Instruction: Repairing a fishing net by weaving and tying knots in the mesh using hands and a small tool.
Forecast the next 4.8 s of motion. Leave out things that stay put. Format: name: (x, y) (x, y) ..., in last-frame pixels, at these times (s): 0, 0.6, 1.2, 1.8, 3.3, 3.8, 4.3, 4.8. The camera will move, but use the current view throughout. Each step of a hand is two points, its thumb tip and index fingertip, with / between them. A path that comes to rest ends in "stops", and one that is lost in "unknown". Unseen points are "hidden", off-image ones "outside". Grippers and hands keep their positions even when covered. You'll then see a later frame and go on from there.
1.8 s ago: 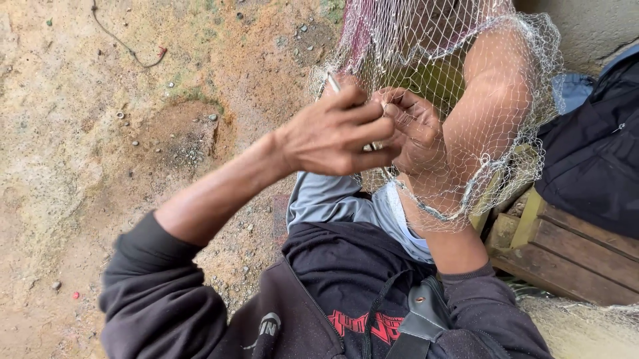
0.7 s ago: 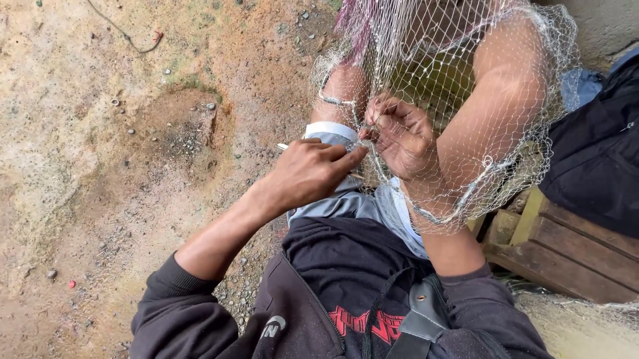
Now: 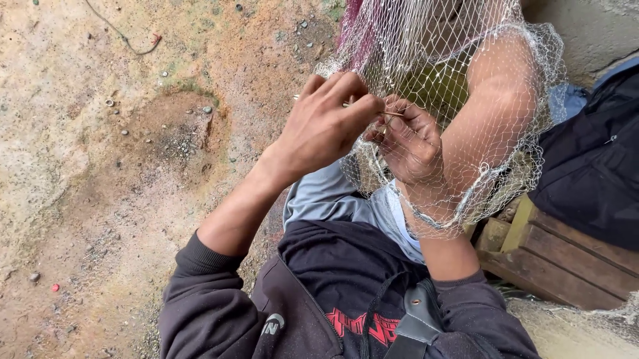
thin netting needle with white thread: (351, 106) (370, 105) (406, 108) (352, 67) hidden (359, 68) (337, 110) (326, 130)
left hand: (379, 114)/(373, 112) (381, 109)/(387, 81) (421, 118)/(439, 111) (387, 86)/(361, 98) (349, 42)/(378, 40) outside/(305, 63) (342, 144)/(360, 138) (351, 147)/(377, 142)
right hand: (391, 116)/(384, 115) (400, 117)/(394, 105) (421, 137)/(392, 98) (398, 110)/(393, 95) (389, 110)/(387, 106) (388, 110)/(389, 100) (386, 111)/(388, 101) (396, 115)/(395, 105)

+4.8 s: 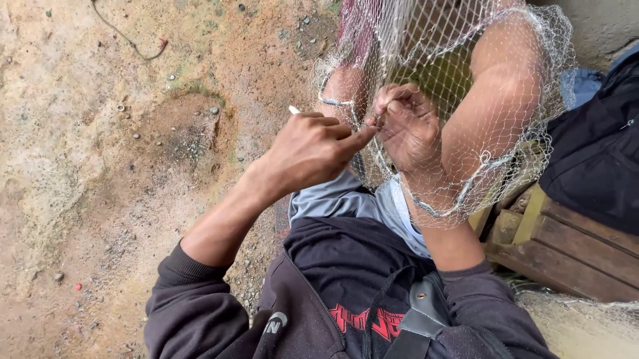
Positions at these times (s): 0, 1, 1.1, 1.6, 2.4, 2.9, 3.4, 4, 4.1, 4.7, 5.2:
white mesh fishing net: (442, 106) (419, 109) (418, 110) (419, 112) (433, 105) (445, 93) (442, 85) (444, 88) (445, 89) (435, 91) (440, 98)
thin netting needle with white thread: (319, 126) (343, 177) (343, 176) (336, 176) (334, 173) (357, 199) (356, 162) (340, 167) (337, 168) (320, 173) hidden
left hand: (345, 142)/(371, 135) (346, 179)/(354, 174) (345, 178)/(352, 170) (349, 180)/(346, 172) (348, 172)/(326, 191) (371, 207)/(373, 191) (348, 121)/(353, 129) (295, 186)/(288, 200) (309, 187)/(305, 199) (339, 166)/(329, 173) (343, 189)/(351, 177)
right hand: (391, 107)/(390, 97) (410, 86)/(414, 81) (413, 87)/(416, 80) (419, 86)/(424, 82) (416, 91)/(418, 82) (414, 97)/(412, 91) (407, 127)/(407, 49) (378, 81)/(374, 66) (399, 77)/(387, 72) (389, 77)/(377, 71) (410, 74)/(401, 76)

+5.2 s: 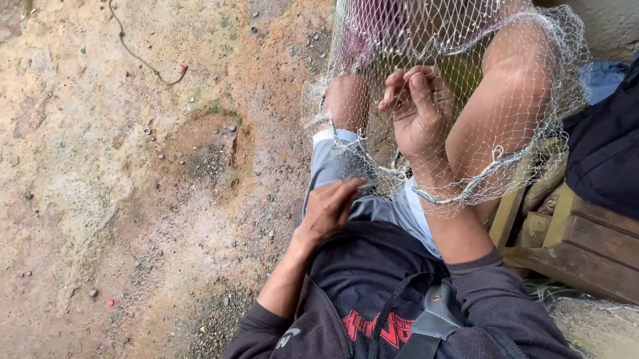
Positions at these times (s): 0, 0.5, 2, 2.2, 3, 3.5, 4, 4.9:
thin netting needle with white thread: hidden hidden (412, 100) (398, 214) (378, 241) (373, 253) (372, 249) (350, 238)
left hand: (356, 193)/(363, 181) (316, 157)/(325, 149) (448, 149)/(460, 150) (408, 217)/(428, 214) (395, 216)/(405, 206) (388, 227)/(398, 215) (383, 229)/(392, 217) (361, 219)/(369, 209)
right hand: (413, 78)/(405, 80) (416, 91)/(416, 87) (417, 94)/(404, 83) (411, 94)/(400, 78) (422, 84)/(418, 83) (418, 80)/(415, 78) (397, 89)/(395, 86) (412, 96)/(415, 86)

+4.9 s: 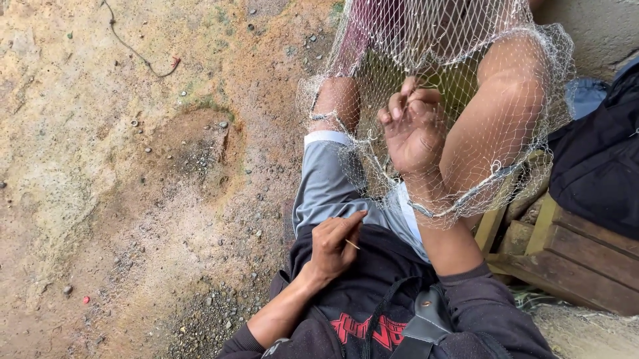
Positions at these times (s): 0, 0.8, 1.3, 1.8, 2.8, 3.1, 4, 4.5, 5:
thin netting needle with white thread: (347, 241) (343, 247) (349, 251) (346, 237) (350, 223) (342, 219) (354, 235) (355, 175) (356, 94)
left hand: (359, 223)/(367, 213) (354, 229)/(362, 221) (355, 231)/(366, 223) (352, 222)/(359, 213) (354, 226)/(362, 218) (347, 223)/(353, 213) (358, 237)/(361, 225) (325, 200)/(328, 197) (377, 99)/(390, 92)
right hand: (416, 104)/(418, 94) (393, 106)/(394, 102) (404, 106)/(405, 102) (394, 115)/(393, 115) (420, 102)/(421, 94) (449, 100)/(449, 95) (395, 107)/(394, 104) (404, 108)/(403, 109) (405, 115)/(408, 113)

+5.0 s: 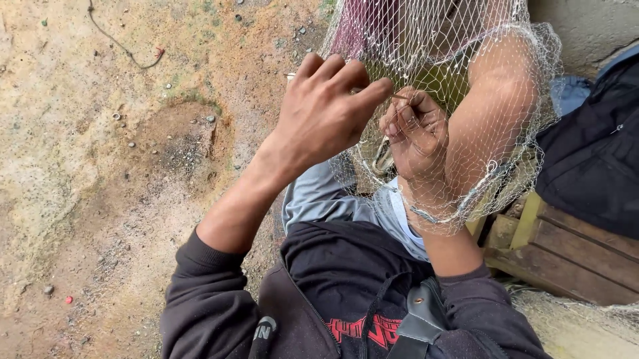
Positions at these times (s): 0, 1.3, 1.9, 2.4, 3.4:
thin netting needle with white thread: (351, 88) (396, 121) (365, 100) (389, 168) (376, 143)
left hand: (373, 93)/(386, 86) (438, 148)/(444, 137) (399, 133)/(387, 135) (387, 174)/(389, 168) (370, 150)/(372, 147)
right hand: (400, 109)/(403, 108) (406, 94)/(399, 95) (401, 97)/(400, 98) (400, 94)/(403, 95) (404, 99)/(405, 97)

